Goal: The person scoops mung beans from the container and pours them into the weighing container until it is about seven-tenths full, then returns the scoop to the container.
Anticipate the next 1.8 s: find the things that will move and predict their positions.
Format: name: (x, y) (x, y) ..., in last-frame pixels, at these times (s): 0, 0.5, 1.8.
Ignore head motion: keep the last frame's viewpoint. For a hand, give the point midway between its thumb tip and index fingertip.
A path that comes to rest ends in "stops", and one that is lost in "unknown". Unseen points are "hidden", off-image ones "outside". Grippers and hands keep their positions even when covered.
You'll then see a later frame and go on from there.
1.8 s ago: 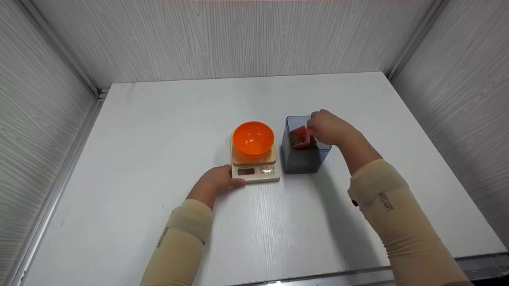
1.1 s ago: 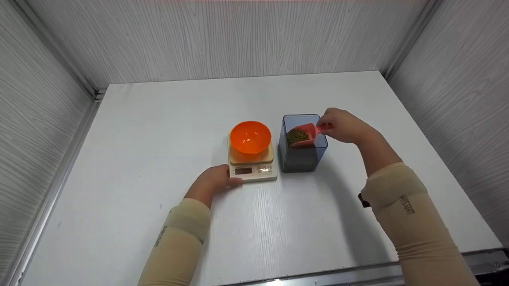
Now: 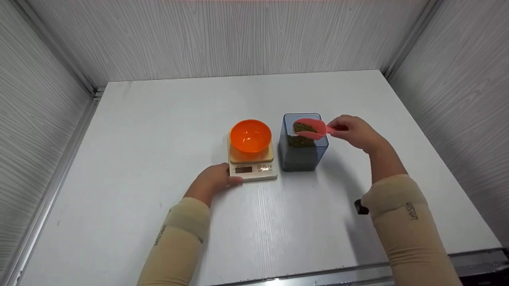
pink plastic scoop: (312, 129) (310, 127) (272, 127)
right hand: (324, 127) (323, 127) (285, 123)

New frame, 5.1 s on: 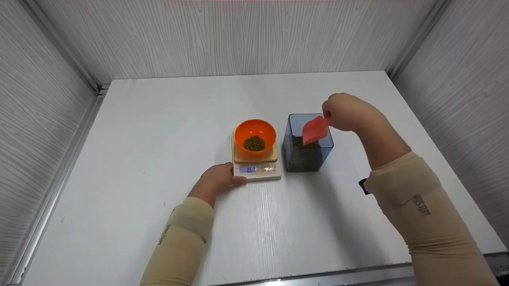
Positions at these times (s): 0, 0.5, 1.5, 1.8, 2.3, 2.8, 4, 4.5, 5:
pink plastic scoop: (316, 130) (315, 142) (309, 142) (305, 143) (301, 142) (306, 136) (314, 129) (310, 125) (286, 123)
right hand: (327, 118) (318, 128) (315, 134) (311, 137) (308, 136) (316, 128) (327, 129) (323, 125) (302, 121)

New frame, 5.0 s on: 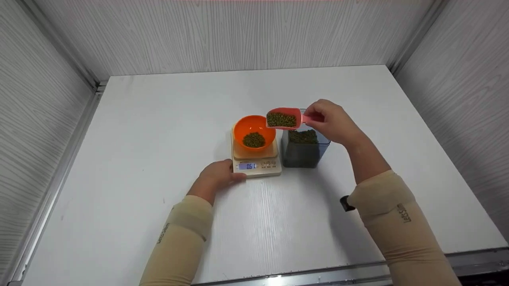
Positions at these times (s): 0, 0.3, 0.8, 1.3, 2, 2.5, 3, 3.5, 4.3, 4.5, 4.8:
pink plastic scoop: (285, 118) (276, 122) (272, 124) (272, 123) (268, 123) (285, 107) (308, 123) (309, 129) (310, 138) (312, 138) (314, 136)
right hand: (302, 117) (291, 120) (285, 120) (285, 119) (281, 117) (300, 105) (318, 114) (305, 126) (318, 128) stops

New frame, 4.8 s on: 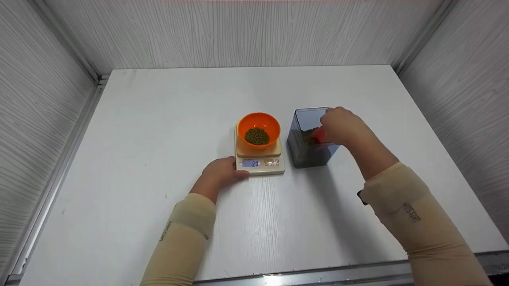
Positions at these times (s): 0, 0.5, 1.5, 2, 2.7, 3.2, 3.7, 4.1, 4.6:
pink plastic scoop: (319, 135) (315, 135) (312, 136) (310, 135) (309, 132) (311, 131) (313, 127) (316, 125) (322, 120)
right hand: (323, 129) (323, 129) (318, 130) (318, 129) (319, 126) (320, 128) (324, 127) (328, 126) (334, 124)

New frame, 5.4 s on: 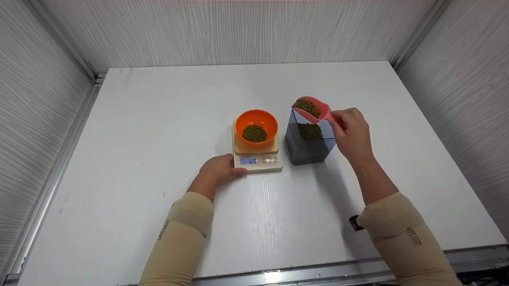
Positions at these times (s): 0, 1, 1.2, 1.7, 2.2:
pink plastic scoop: (313, 110) (283, 121) (282, 120) (279, 118) (274, 121)
right hand: (325, 114) (296, 120) (295, 119) (290, 116) (285, 116)

